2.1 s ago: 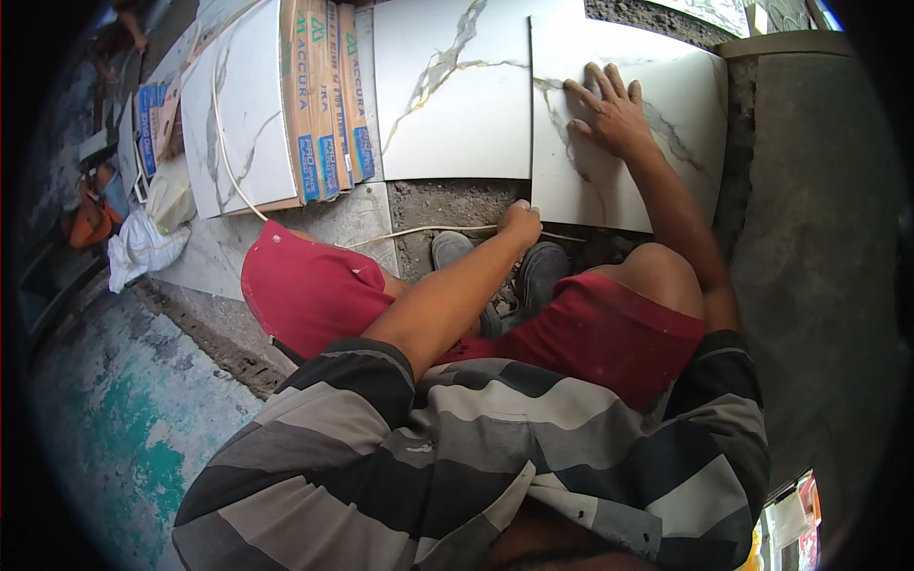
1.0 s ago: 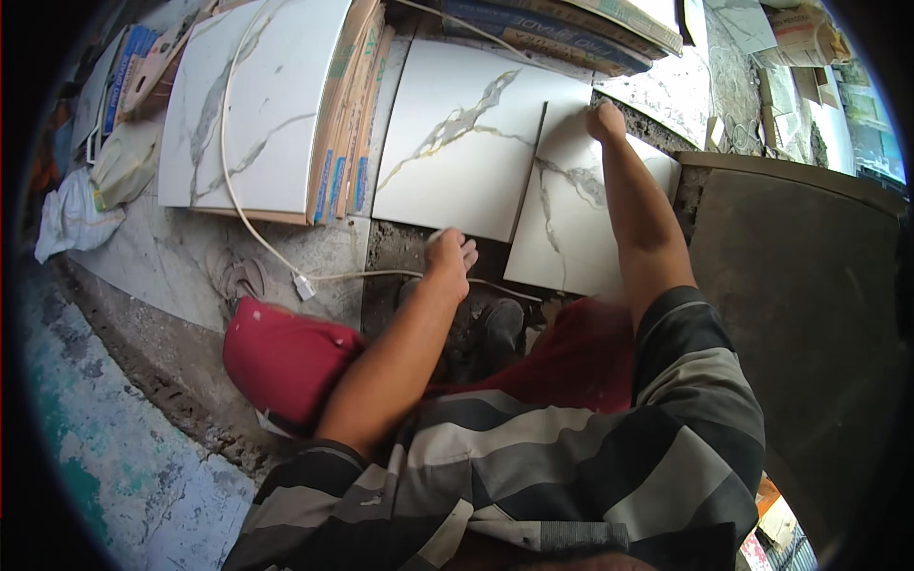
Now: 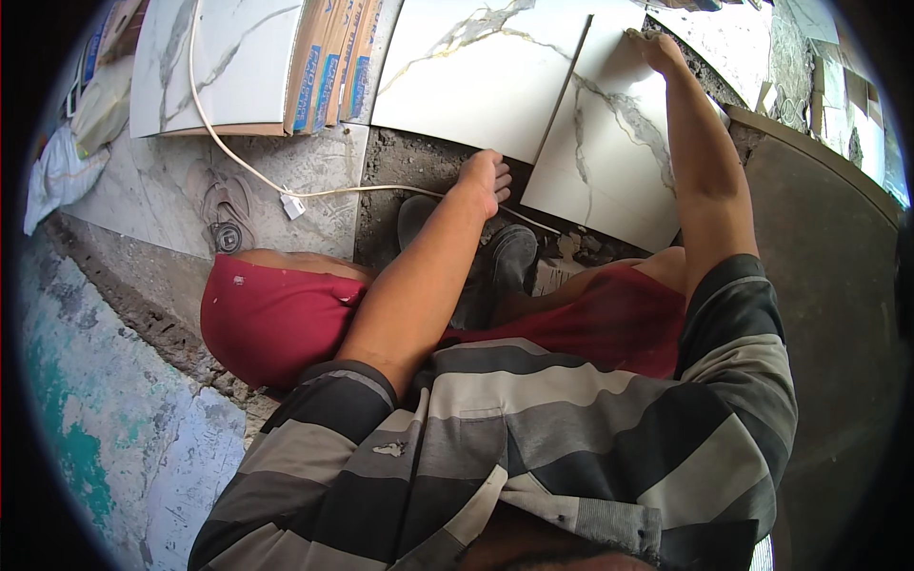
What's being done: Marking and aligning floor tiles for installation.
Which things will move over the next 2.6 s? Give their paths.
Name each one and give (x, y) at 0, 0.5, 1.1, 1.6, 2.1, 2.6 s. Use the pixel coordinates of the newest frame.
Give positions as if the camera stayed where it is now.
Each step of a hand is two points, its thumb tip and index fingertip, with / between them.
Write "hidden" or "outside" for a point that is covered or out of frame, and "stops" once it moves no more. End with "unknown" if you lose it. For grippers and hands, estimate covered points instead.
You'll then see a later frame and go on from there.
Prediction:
left hand: (499, 153)/(500, 160) (530, 174)/(525, 177) (530, 180)/(530, 171) (527, 183)/(528, 182) stops
right hand: (626, 32)/(637, 41) (646, 90)/(655, 65) (639, 194)/(659, 174) (648, 149)/(668, 128) (621, 177)/(640, 152) (585, 201)/(598, 169)

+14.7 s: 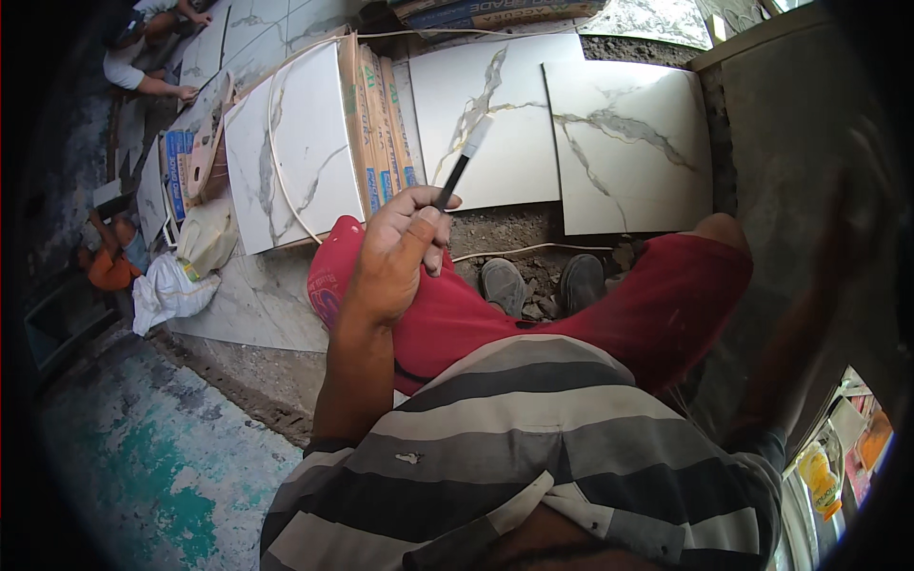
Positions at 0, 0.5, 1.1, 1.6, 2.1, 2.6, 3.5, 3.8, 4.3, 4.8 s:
black marker pen: (451, 183) (531, 226) (446, 127) (457, 137) (505, 152) (502, 109) (522, 143) (515, 160) (545, 147) (546, 142)
white marker cap: (477, 136) (582, 213) (574, 190) (560, 202) (545, 225) hidden hidden hidden hidden hidden
left hand: (437, 209)/(454, 208) (515, 231)/(507, 233) (452, 145)/(472, 130) (481, 156)/(487, 136) (512, 170)/(523, 158) (502, 129)/(496, 112) (527, 153)/(521, 153) (532, 167)/(526, 165) (557, 156)/(545, 149) (559, 155)/(550, 147)
right hand: (788, 152)/(798, 115) (609, 217)/(619, 204) (589, 206)/(603, 196) (560, 220)/(578, 209) (594, 221)/(605, 194) (609, 140)/(607, 123) (581, 159)/(586, 134) (581, 153)/(587, 127) stops

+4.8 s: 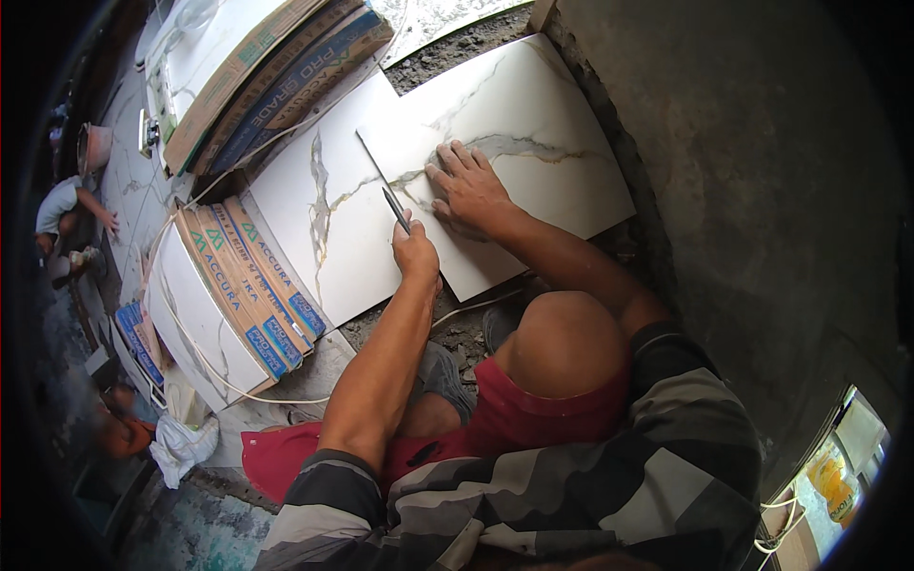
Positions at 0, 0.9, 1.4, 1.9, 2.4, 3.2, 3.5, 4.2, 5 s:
black marker pen: (398, 213) (379, 200) (357, 151) (361, 149) (371, 165) (392, 213) (403, 237) (418, 77) (541, 153)
white marker cap: hidden hidden hidden hidden hidden hidden hidden (450, 50) (585, 143)
left hand: (415, 222)/(409, 212) (382, 209)/(381, 209) (358, 163)/(353, 152) (360, 166)/(356, 149) (373, 180)/(368, 167) (456, 350)/(448, 332) (414, 263)/(402, 249) (411, 182)/(394, 161) (422, 255)/(401, 228)
right hand: (437, 202)/(433, 166) (430, 183)/(422, 140) unknown

